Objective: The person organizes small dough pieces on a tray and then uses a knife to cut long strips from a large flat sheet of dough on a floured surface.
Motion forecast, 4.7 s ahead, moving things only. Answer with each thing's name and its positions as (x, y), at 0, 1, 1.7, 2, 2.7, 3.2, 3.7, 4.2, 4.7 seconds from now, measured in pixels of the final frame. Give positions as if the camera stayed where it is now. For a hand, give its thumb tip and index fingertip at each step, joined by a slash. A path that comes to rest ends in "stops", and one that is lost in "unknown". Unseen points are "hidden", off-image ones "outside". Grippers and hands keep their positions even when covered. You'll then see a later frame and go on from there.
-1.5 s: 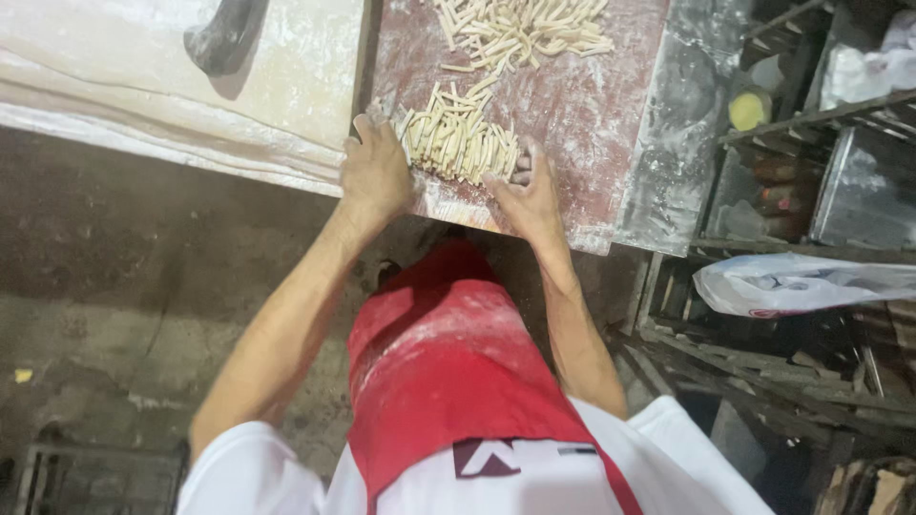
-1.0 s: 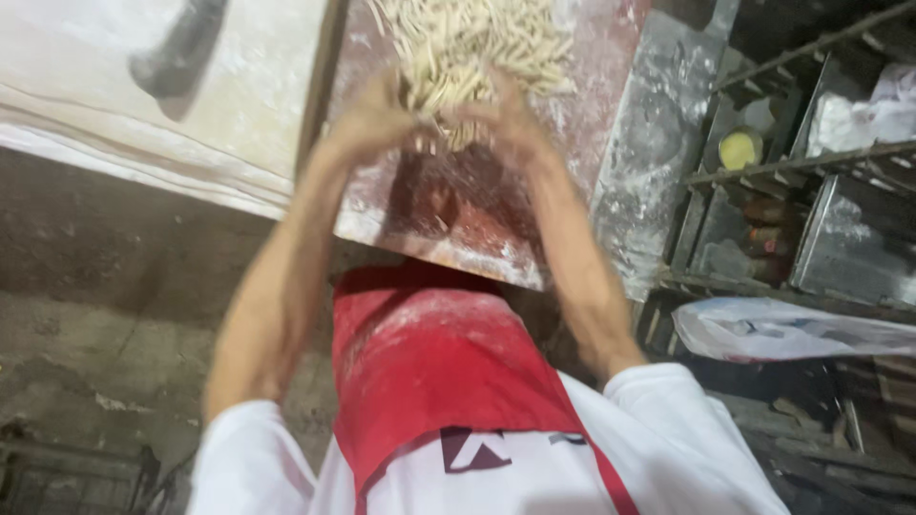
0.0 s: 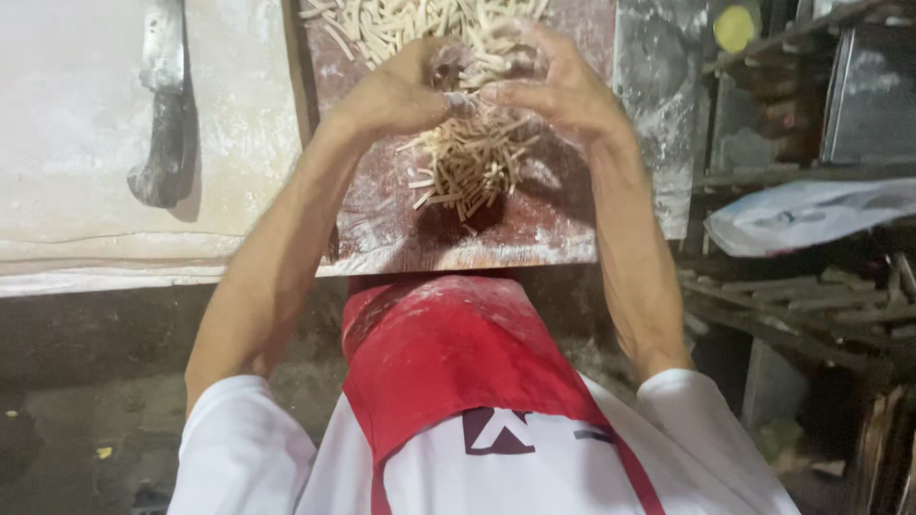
pile of small cut dough sticks: (465, 79) (444, 92) (471, 98) (481, 64) outside outside outside outside outside
left hand: (464, 115)/(456, 52) (374, 140)/(372, 109) (449, 261)/(466, 259) (439, 81)/(444, 73) outside outside outside outside outside
right hand: (494, 93)/(498, 50) (502, 99)/(491, 77) (501, 259)/(486, 246) (541, 132)/(536, 107) outside outside outside outside outside

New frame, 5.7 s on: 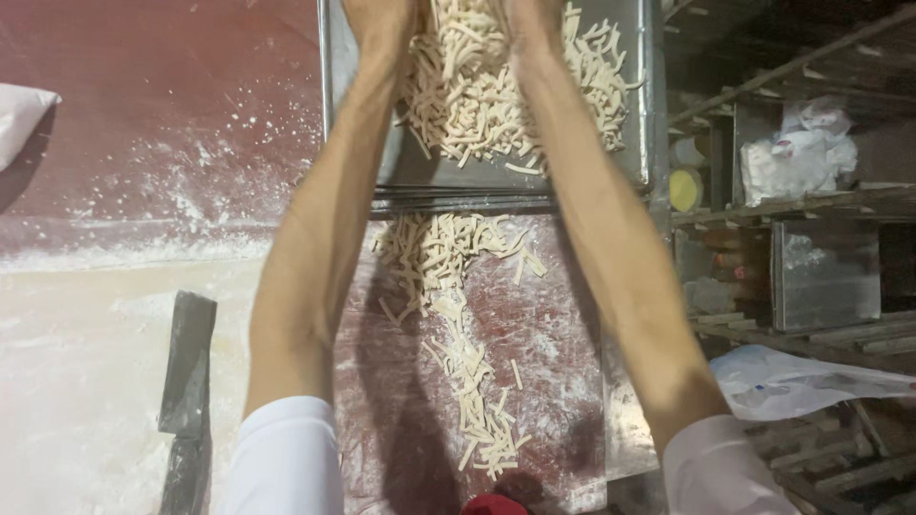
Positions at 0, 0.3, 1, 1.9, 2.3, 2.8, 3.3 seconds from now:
pile of small cut dough sticks: (469, 50) (484, 74) (440, 92) (443, 122) (465, 214) stops
right hand: outside (515, 10)/(516, 11) (446, 49)/(450, 38) (476, 46)/outside (525, 235)/(528, 230) (458, 258)/(445, 239) (511, 166)/(490, 146)

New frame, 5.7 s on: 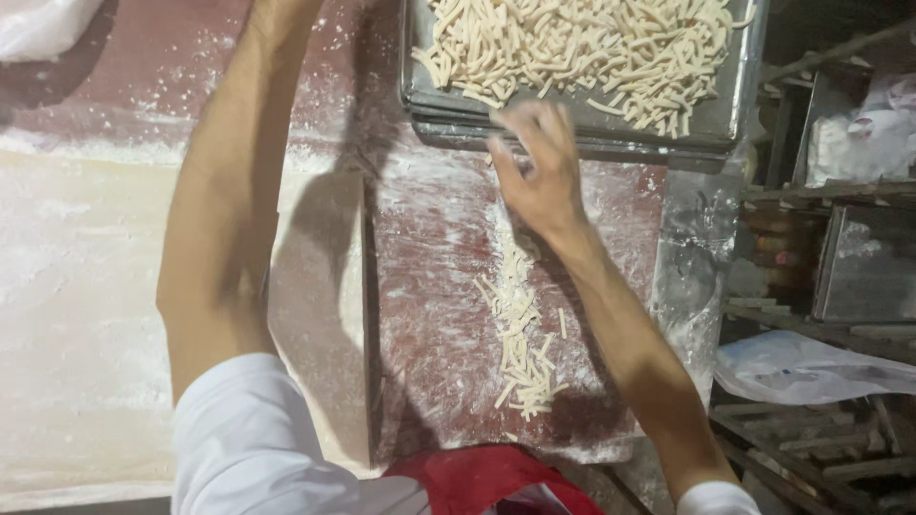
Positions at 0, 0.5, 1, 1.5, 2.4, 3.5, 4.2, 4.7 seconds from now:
left hand: (396, 26)/(394, 14) (415, 69)/(417, 51) (445, 111)/(448, 102) (443, 165)/(442, 139) (484, 190)/(483, 172) (437, 448)/(402, 415) (501, 440)/(460, 356) (501, 397)/(477, 356)
right hand: (497, 149)/(496, 128) (488, 93)/(492, 70) unknown

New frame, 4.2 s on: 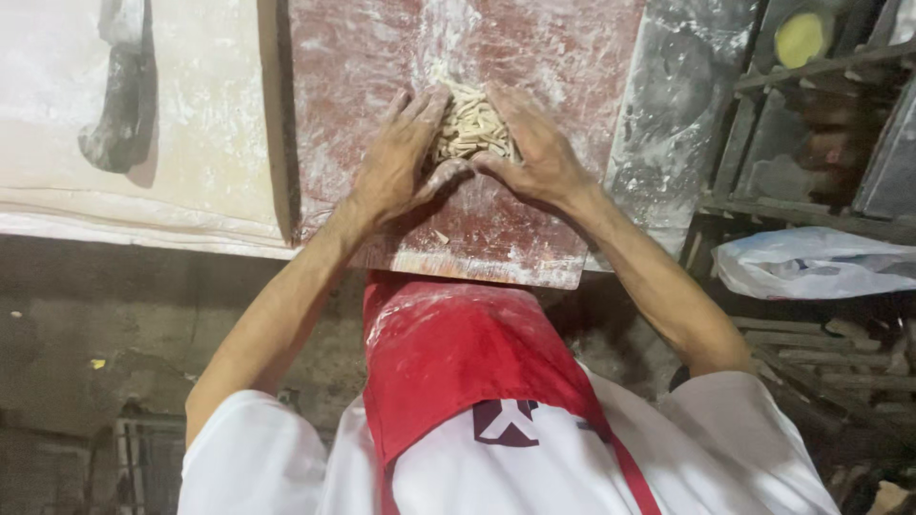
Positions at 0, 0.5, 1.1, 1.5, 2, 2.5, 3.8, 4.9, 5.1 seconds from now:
large knife with dark handle: (123, 60) (123, 60) (123, 60) (123, 60) (123, 60) (123, 60) outside outside outside
left hand: (472, 178)/(440, 89) (479, 138)/(458, 86) outside outside (483, 9)/(476, 6) outside (107, 30)/(125, 41) outside outside
right hand: (474, 181)/(490, 87) (498, 143)/(514, 75) outside outside (672, 46)/(669, 40) (679, 63)/(675, 56) outside (283, 71)/(314, 19) outside

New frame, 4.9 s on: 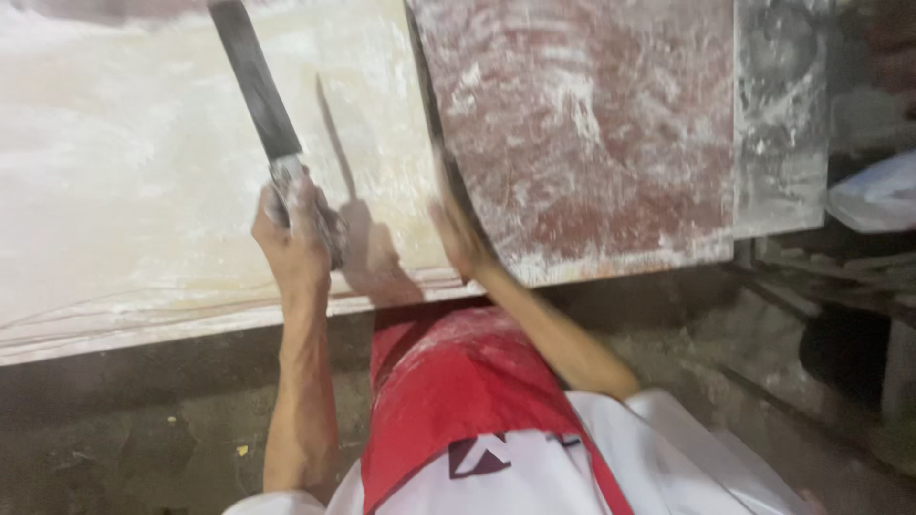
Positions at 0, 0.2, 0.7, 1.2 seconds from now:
large knife with dark handle: (279, 143) (288, 169) (278, 134) (274, 126)
left hand: (304, 189)/(311, 191) (306, 192)/(311, 195) (342, 128)/(337, 122) (349, 124)/(344, 122)
right hand: (427, 204)/(440, 151) (395, 51)/outside (458, 137)/(460, 109) (457, 104)/(464, 78)

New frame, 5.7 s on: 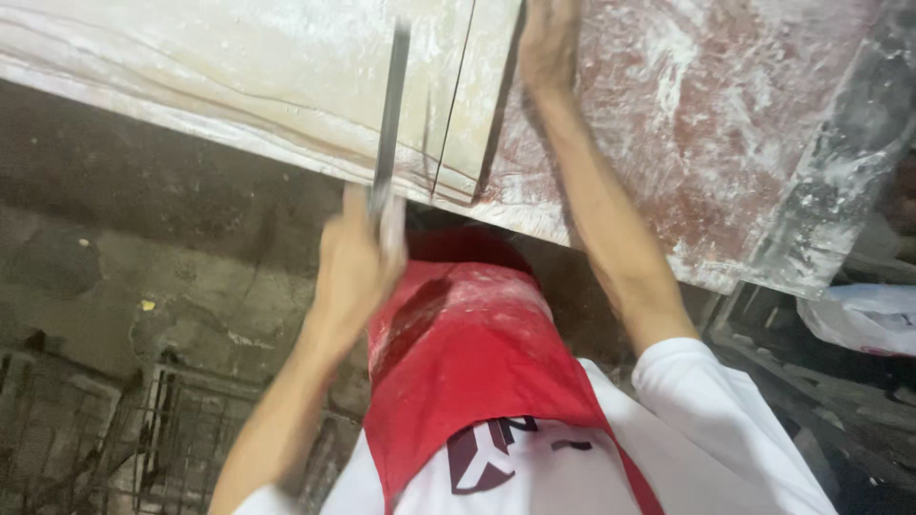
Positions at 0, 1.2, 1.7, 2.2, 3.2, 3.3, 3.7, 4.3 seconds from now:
large knife with dark handle: (385, 164) hidden (475, 57) (378, 321) (363, 16) stops
long layered dough strip: (479, 93) (479, 93) (479, 93) (479, 93) (479, 93) (556, 82) (569, 63) (480, 52)
left hand: (394, 203)/(381, 200) outside (455, 81)/(435, 84) (383, 338)/(363, 345) (483, 147)/(478, 128) (506, 154)/(500, 142) (552, 110)/(566, 131) (481, 115)/(474, 139)

